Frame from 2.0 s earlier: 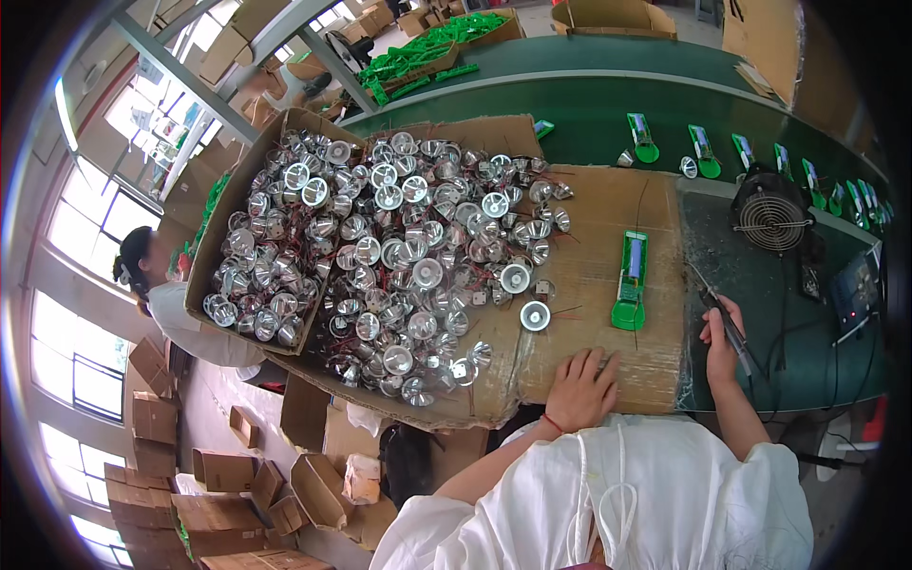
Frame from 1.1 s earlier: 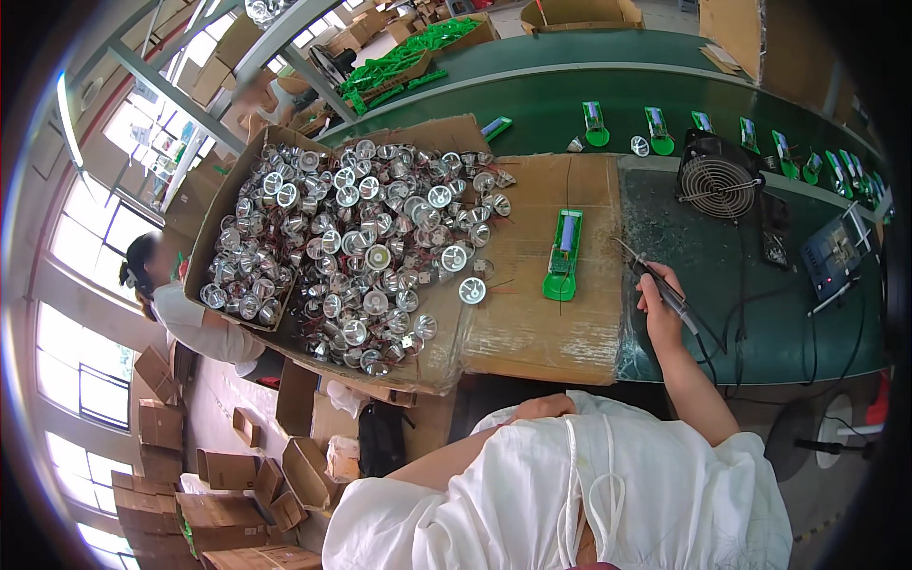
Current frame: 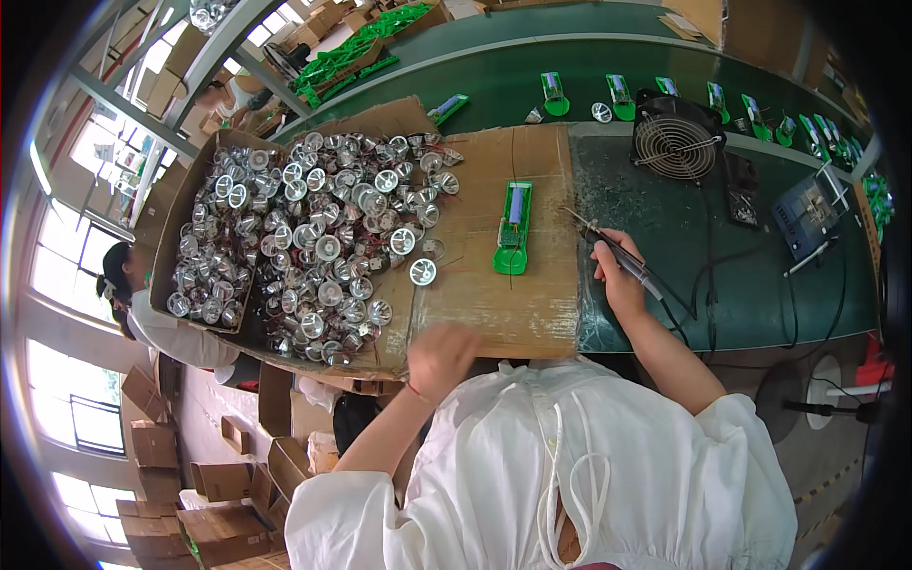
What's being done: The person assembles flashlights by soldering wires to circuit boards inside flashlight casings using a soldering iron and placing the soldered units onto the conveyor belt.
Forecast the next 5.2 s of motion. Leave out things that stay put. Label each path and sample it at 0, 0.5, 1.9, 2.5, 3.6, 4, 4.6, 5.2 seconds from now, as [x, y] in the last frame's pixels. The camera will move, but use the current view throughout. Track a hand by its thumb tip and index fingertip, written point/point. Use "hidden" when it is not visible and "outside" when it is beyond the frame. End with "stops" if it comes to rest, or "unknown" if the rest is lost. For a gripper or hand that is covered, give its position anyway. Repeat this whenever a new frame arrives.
soldering iron: [623, 258] [624, 262] [599, 278] [599, 278] [596, 277] [601, 278] [637, 266] [628, 271]
green flashlight casing with battery: [513, 228] [513, 228] [513, 228] [513, 228] [513, 228] [513, 228] [520, 201] [563, 75]
green flashlight casing with battery: [446, 110] [446, 110] [446, 110] [446, 110] [446, 110] [446, 110] [446, 110] [492, 96]
silver reflector with wires: [422, 271] hidden [494, 265] [492, 259] [494, 250] [496, 245] [504, 230] [541, 97]
left hand: [472, 341]/[472, 331] [483, 259]/[480, 263] [508, 262]/[501, 267] [511, 258]/[506, 265] [511, 259]/[506, 269] [511, 259]/[506, 270] [503, 260]/[502, 263] [486, 102]/[479, 88]
right hand: [599, 241]/[597, 232] [603, 250]/[603, 241] [579, 268]/[586, 266] [571, 270]/[580, 269] [571, 267]/[576, 267] [576, 269]/[581, 265] [614, 257]/[620, 258] [601, 258]/[608, 258]

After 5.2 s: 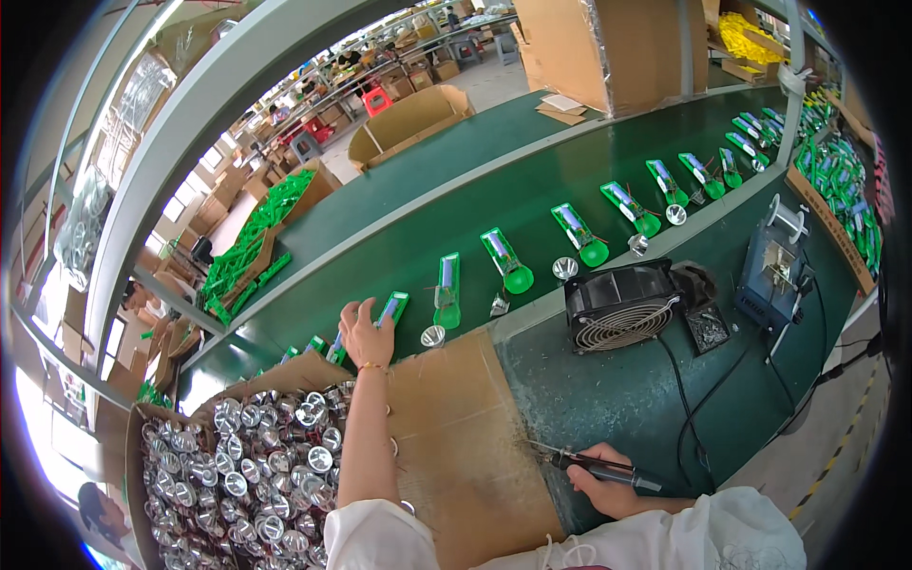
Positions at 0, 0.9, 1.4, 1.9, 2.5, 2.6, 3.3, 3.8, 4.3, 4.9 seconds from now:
soldering iron: [601, 467] [597, 461] [606, 455] [610, 454] [613, 454] [615, 454] [615, 461] [609, 492] [599, 502] [591, 508]
green flashlight casing with battery: [389, 313] [482, 482] stops
silver reflector with wires: [406, 509] [406, 509] [409, 509] [437, 518] [472, 527] [474, 527] [477, 531] [482, 535] [489, 530] [489, 538]
left hand: [386, 317]/[373, 301] [479, 505]/[439, 479] [431, 523]/[416, 504] [430, 513]/[424, 511] [471, 499]/[470, 499] [471, 499]/[472, 500] [469, 504]/[472, 506] [477, 507]/[479, 507] stops
right hand: [569, 469]/[576, 461] [567, 459]/[573, 455] [572, 452]/[579, 448] [575, 450]/[582, 449] [576, 450]/[583, 448] [578, 451]/[584, 448] [580, 456]/[586, 453] [573, 493]/[577, 481] [568, 505]/[576, 495] [558, 508]/[565, 500]

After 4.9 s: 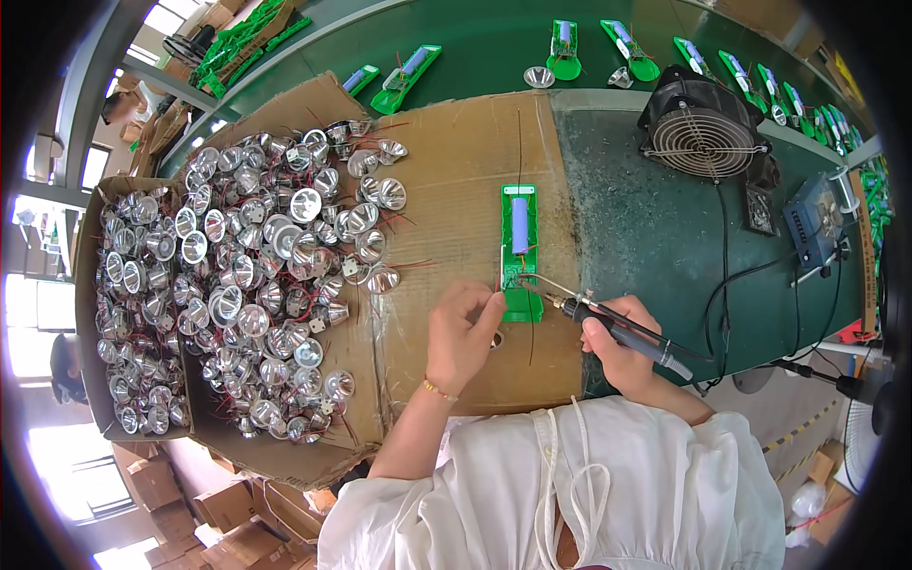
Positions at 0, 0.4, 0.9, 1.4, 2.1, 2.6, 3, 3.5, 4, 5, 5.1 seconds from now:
soldering iron: [624, 333] [623, 331] [643, 334] [633, 337] [643, 337] [668, 323] [642, 306] [641, 305] [642, 298] [659, 307] [656, 311]
green flashlight casing with battery: [520, 254] [520, 254] [520, 254] [520, 254] [520, 254] [531, 254] [524, 48] [552, 46] stops
green flashlight casing with battery: [406, 78] [406, 78] [406, 78] [406, 78] [406, 78] [406, 78] [406, 78] [463, 73] [505, 256] stops
silver reflector with wires: [494, 341] [494, 340] [493, 344] [494, 328] [495, 305] [524, 359] [523, 87] [531, 78] stops
silver reflector with wires: [382, 281] [382, 281] [382, 281] [382, 281] [382, 281] [382, 281] hidden hidden hidden [464, 334] [474, 335]
left hand: [499, 295]/[496, 300] [500, 297]/[497, 304] [498, 296]/[495, 301] [514, 300]/[506, 300] [514, 295]/[503, 303] [500, 295]/[491, 297] [478, 79]/[472, 85] [445, 117]/[433, 89] [434, 246]/[405, 209] [460, 291]/[453, 286] [474, 291]/[467, 286]
right hand: [589, 320]/[597, 313] [586, 317]/[595, 312] [621, 324]/[627, 314] [595, 324]/[605, 317] [608, 322]/[616, 315] [633, 304]/[642, 298] [616, 292]/[624, 288] [611, 291]/[620, 288] [616, 285]/[623, 283] [627, 287]/[635, 285] [622, 295]/[630, 292]

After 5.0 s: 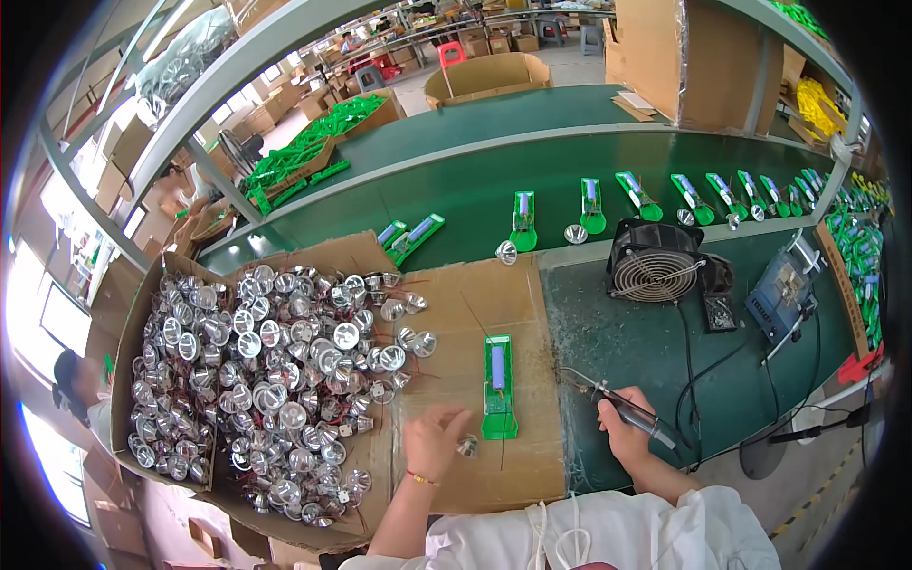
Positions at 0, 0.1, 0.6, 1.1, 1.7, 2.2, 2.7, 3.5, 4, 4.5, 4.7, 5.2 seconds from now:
soldering iron: [630, 413] [626, 417] [599, 424] [596, 436] [605, 430] [590, 439] [599, 435] [603, 434] [591, 433] stops
silver reflector with wires: [466, 446] [474, 447] [487, 453] [490, 461] [493, 462] [492, 465] [493, 463] [493, 461] [495, 460] [499, 458] stops
left hand: [464, 413]/[459, 409] [475, 413]/[470, 410] [484, 409]/[478, 412] [493, 422]/[486, 423] [494, 418]/[487, 421] [493, 421]/[487, 422] [493, 417]/[486, 420] [466, 456]/[451, 443] [492, 420]/[488, 423] unknown
right hand: [601, 401]/[608, 400] [596, 408]/[603, 405] [569, 421]/[577, 413] [563, 434]/[573, 426] [574, 421]/[581, 419] [560, 431]/[568, 427] [569, 427]/[575, 423] [574, 427]/[583, 421] [561, 427]/[569, 423] [559, 425]/[567, 421] [566, 423]/[573, 419] [559, 426]/[566, 422]

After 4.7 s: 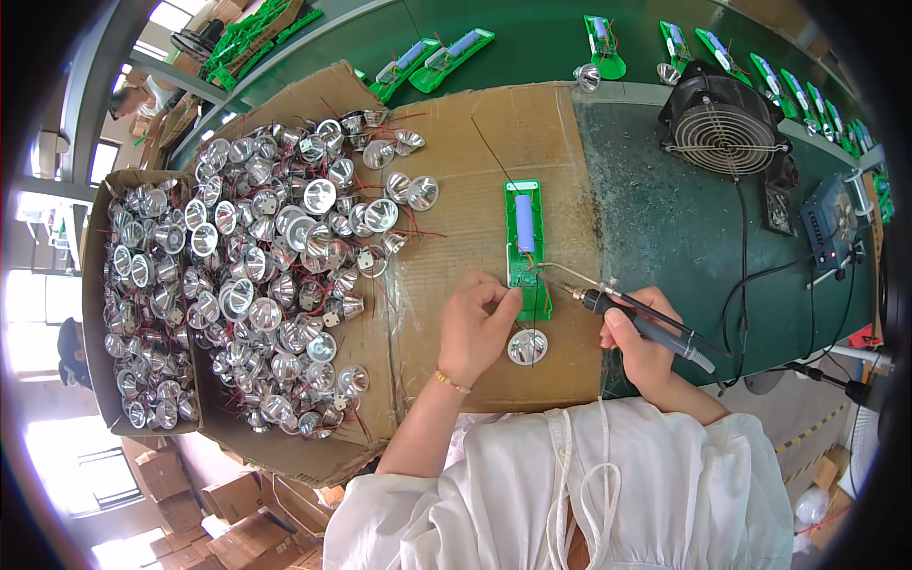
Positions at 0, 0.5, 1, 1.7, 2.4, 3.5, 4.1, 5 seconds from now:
soldering iron: [644, 325] [635, 325] [645, 332] [636, 336] [662, 317] [681, 311] [673, 312] [677, 298]
green flashlight casing with battery: [526, 249] [526, 249] [526, 249] [526, 249] [526, 249] [530, 251] [616, 43] [616, 43]
green flashlight casing with battery: [403, 68] [403, 68] [403, 68] [403, 68] [403, 68] [403, 68] [464, 42] [541, 244]
silver reflector with wires: [524, 346] [529, 343] [530, 342] [530, 346] [530, 346] [529, 346] [583, 68] [583, 68]
right hand: [610, 310]/[617, 304] [599, 311]/[607, 306] [612, 316]/[619, 309] [601, 322]/[612, 315] [630, 299]/[637, 297] [647, 292]/[654, 291] [636, 289]/[643, 288] [645, 280]/[651, 281]

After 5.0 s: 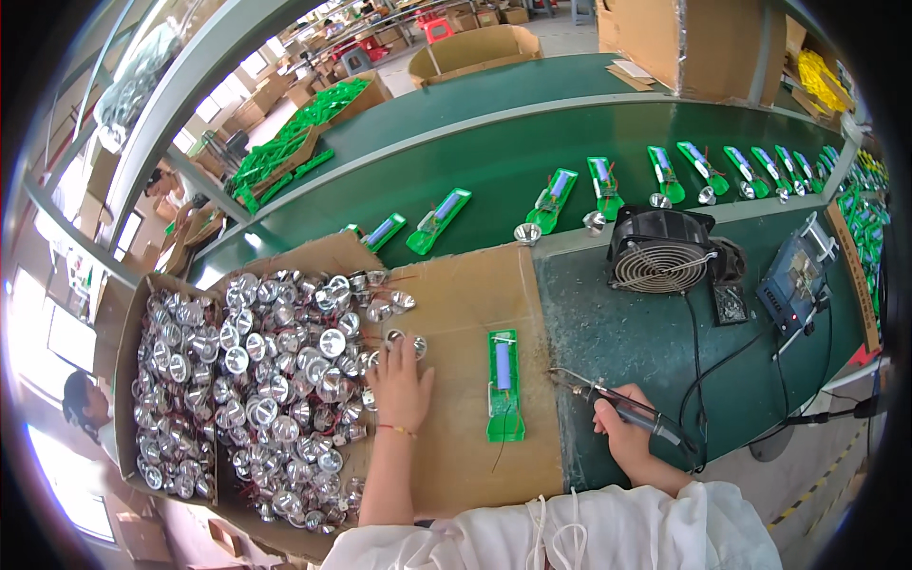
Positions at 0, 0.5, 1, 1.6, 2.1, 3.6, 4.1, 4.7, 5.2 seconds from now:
soldering iron: [630, 410] [630, 411] [633, 413] [620, 435] [605, 438] [609, 441] [603, 433] [623, 421] [629, 417]
silver reflector with wires: [416, 346] [416, 346] [445, 393] [483, 448] hidden [476, 444] [490, 456] [480, 450] [470, 445]
left hand: [428, 369]/[409, 338] [449, 412]/[436, 380] [427, 388]/[431, 377] [486, 418]/[486, 418] [499, 419]/[492, 422] [498, 427]/[490, 428] [502, 418]/[494, 425] [491, 402]/[481, 407] [495, 338]/[500, 334]
right hand: [599, 401]/[606, 400] [601, 399]/[609, 398] [604, 400]/[611, 398] [590, 429]/[600, 421] [570, 433]/[579, 425] [578, 433]/[586, 426] [569, 425]/[576, 422] [595, 410]/[600, 407] [595, 403]/[602, 402]

